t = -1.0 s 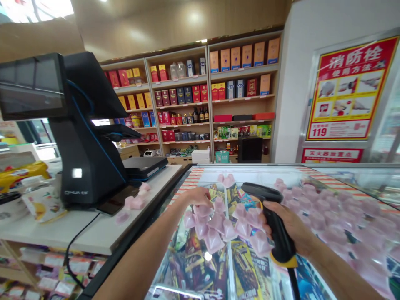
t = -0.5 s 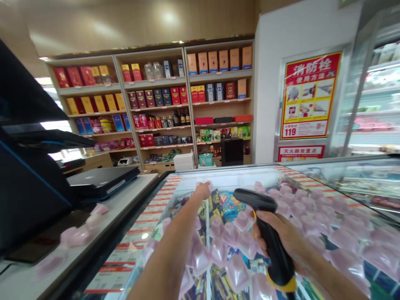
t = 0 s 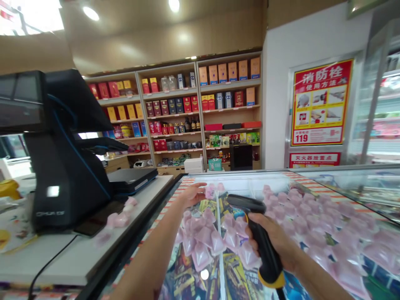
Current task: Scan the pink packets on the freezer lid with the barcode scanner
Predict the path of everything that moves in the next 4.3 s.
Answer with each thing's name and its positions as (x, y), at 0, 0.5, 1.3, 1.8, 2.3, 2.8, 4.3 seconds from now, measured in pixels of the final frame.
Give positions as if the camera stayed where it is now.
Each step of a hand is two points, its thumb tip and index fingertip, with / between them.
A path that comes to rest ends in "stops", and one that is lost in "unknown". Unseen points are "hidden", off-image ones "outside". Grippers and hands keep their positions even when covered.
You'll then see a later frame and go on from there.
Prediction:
black and yellow barcode scanner: (259, 236) (274, 233) (271, 217) (263, 241) (280, 235) (289, 222) (222, 269)
pink jelly packet: (210, 192) (219, 204) hidden hidden hidden hidden hidden
pink jelly packet: (212, 187) (212, 187) (212, 185) (210, 192) (218, 205) hidden hidden
pink jelly packet: (220, 187) (220, 187) (220, 187) (220, 187) (220, 187) (221, 184) (172, 206)
left hand: (207, 188)/(208, 186) (221, 197)/(219, 195) (217, 182)/(217, 182) (207, 189)/(209, 187) (222, 200)/(221, 200) (227, 182)/(226, 181) (176, 204)/(179, 203)
right hand: (250, 215)/(246, 222) (261, 215)/(258, 221) (262, 204)/(261, 214) (252, 221)/(249, 230) (267, 214)/(263, 220) (279, 207)/(276, 218) (208, 244)/(208, 261)

